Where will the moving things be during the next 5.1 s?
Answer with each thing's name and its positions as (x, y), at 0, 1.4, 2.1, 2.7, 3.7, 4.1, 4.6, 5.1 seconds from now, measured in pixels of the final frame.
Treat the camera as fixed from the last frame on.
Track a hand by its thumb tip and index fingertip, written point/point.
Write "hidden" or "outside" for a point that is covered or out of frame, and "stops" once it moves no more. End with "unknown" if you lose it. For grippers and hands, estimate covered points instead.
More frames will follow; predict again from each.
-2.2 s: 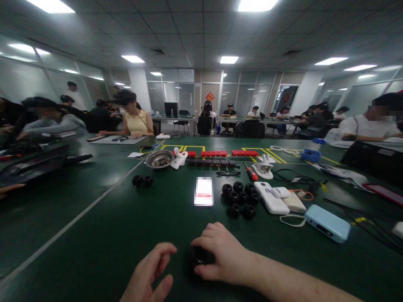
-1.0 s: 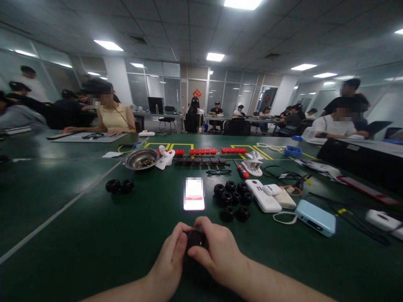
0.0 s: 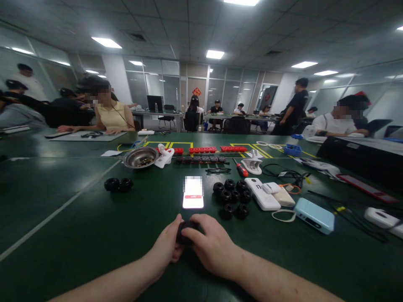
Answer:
black toy wheel assembly: (186, 233) (191, 235) (193, 239) (194, 240) (196, 242) stops
black toy wheel: (242, 211) (242, 211) (242, 211) (242, 211) (242, 211) (254, 212) (251, 218) (236, 225)
left hand: (182, 213)/(185, 230) (190, 219)/(192, 231) (194, 222)/(194, 235) (195, 225)/(195, 234) (198, 228)/(196, 239) stops
right hand: (190, 248)/(184, 229) (218, 179)/(220, 175) (222, 186)/(225, 185) (212, 211)/(213, 195) (241, 191)/(240, 193) (252, 211)/(254, 219) (252, 222)/(251, 226) (237, 232)/(229, 228)

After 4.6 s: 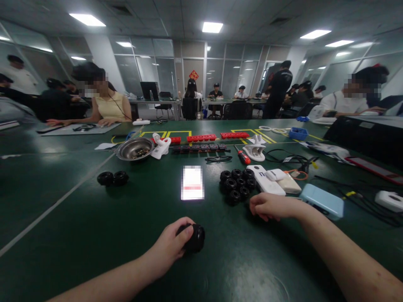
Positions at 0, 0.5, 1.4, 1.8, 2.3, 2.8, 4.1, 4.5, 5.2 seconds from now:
black toy wheel: (254, 208) (238, 218) (202, 239) (202, 239) (209, 237) (205, 236) stops
left hand: (195, 224)/(196, 232) (195, 224)/(196, 232) (198, 232)/(198, 220) (197, 232)/(201, 221) (197, 235)/(198, 221) (198, 232)/(197, 217) (198, 240)/(194, 214) (196, 237)/(193, 213) (197, 237)/(193, 214)
right hand: (256, 212)/(254, 217) (239, 224)/(230, 220) (200, 248)/(196, 225) (201, 249)/(198, 230) (201, 254)/(200, 230) (202, 251)/(200, 227) (205, 243)/(204, 235) (204, 245)/(203, 233) (198, 254)/(202, 231)

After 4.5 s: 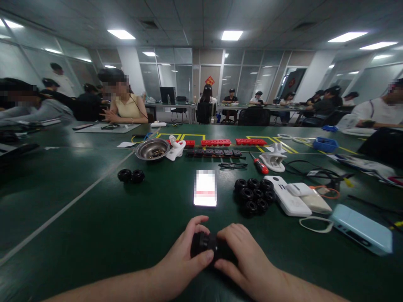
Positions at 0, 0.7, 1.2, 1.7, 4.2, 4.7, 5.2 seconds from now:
black toy wheel assembly: (204, 245) (204, 247) (203, 246) (202, 240) hidden hidden (199, 236)
left hand: (210, 249)/(206, 221) (211, 249)/(206, 222) (211, 247)/(205, 218) (207, 238)/(206, 222) unknown
right hand: (218, 259)/(217, 245) (211, 268)/(216, 242) (211, 266)/(215, 243) (212, 258)/(212, 229) unknown

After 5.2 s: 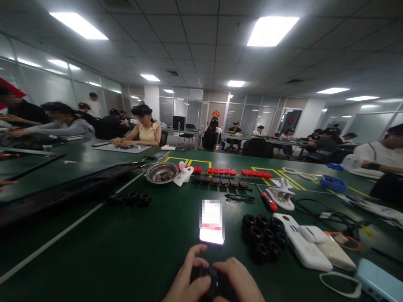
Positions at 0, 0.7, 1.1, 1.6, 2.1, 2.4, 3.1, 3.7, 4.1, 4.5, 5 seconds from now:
left hand: (209, 275)/(205, 250) (208, 265)/(208, 255) (210, 264)/(209, 257) (214, 279)/(208, 256) (213, 278)/(206, 253) (214, 281)/(210, 260) (212, 274)/(206, 255) (211, 268)/(207, 256) (212, 267)/(207, 255) (212, 273)/(209, 257) (213, 270)/(208, 255)

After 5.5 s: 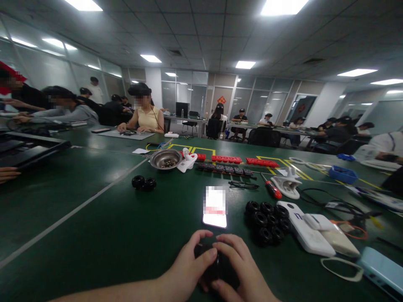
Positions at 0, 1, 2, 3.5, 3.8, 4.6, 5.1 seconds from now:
left hand: (216, 248)/(211, 237) (218, 257)/(210, 236) (216, 256)/(210, 237) (217, 250)/(211, 237) (218, 262)/(209, 234) (219, 264)/(210, 235) (219, 260)/(210, 235)

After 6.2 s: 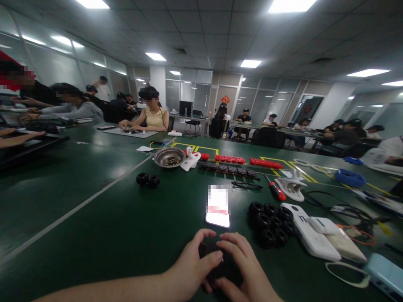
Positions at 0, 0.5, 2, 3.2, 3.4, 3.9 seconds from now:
left hand: (222, 253)/(215, 238) (220, 253)/(215, 237) (222, 262)/(215, 238) (220, 251)/(214, 238) stops

